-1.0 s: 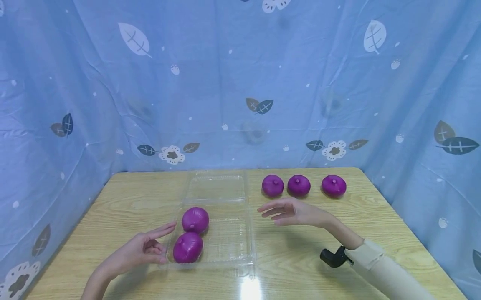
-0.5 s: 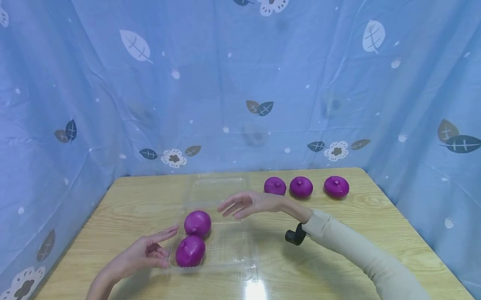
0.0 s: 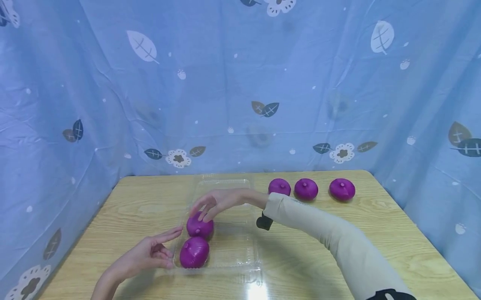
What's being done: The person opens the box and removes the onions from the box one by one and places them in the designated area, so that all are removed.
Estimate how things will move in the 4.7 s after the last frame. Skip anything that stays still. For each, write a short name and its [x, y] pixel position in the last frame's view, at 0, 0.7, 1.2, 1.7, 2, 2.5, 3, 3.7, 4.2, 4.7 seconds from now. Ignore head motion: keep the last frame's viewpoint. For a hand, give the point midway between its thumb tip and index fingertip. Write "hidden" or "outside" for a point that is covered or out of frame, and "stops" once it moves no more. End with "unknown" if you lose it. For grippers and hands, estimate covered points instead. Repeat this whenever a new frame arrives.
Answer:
purple onion: [200, 226] [214, 227] [226, 231] [239, 240] [243, 227] [265, 235] [278, 259] [280, 253] [281, 230] [278, 223]
right hand: [197, 220] [207, 211] [225, 232] [237, 249] [236, 237] [260, 238] [276, 261] [278, 256] [277, 233] [274, 226]

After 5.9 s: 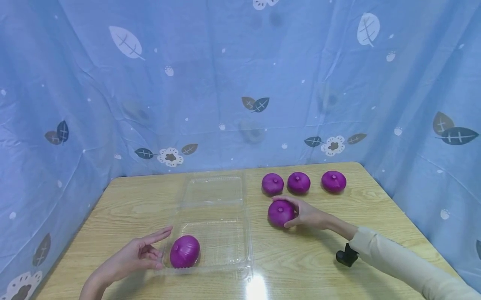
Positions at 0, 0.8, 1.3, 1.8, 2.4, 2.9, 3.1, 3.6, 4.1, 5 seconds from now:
purple onion: [185, 252] [185, 252] [185, 252] [185, 252] [185, 252] [185, 252] [185, 252] [184, 251] [205, 250] [228, 223]
right hand: [280, 214] [284, 214] [285, 215] [287, 215] [293, 205] [248, 218] [222, 225] [179, 239] [200, 242] [218, 222]

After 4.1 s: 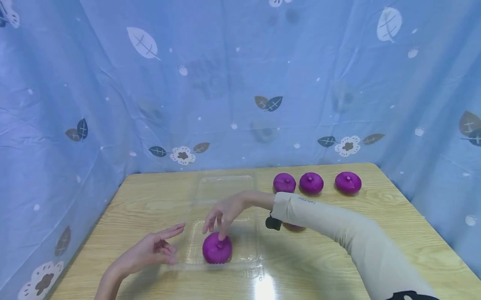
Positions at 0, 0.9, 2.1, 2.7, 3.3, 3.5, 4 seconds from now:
purple onion: [217, 248] [240, 222] [339, 228] [340, 223] [336, 218] [335, 216] [336, 214]
right hand: [212, 240] [231, 221] [332, 230] [336, 222] [334, 217] [333, 214] [335, 211]

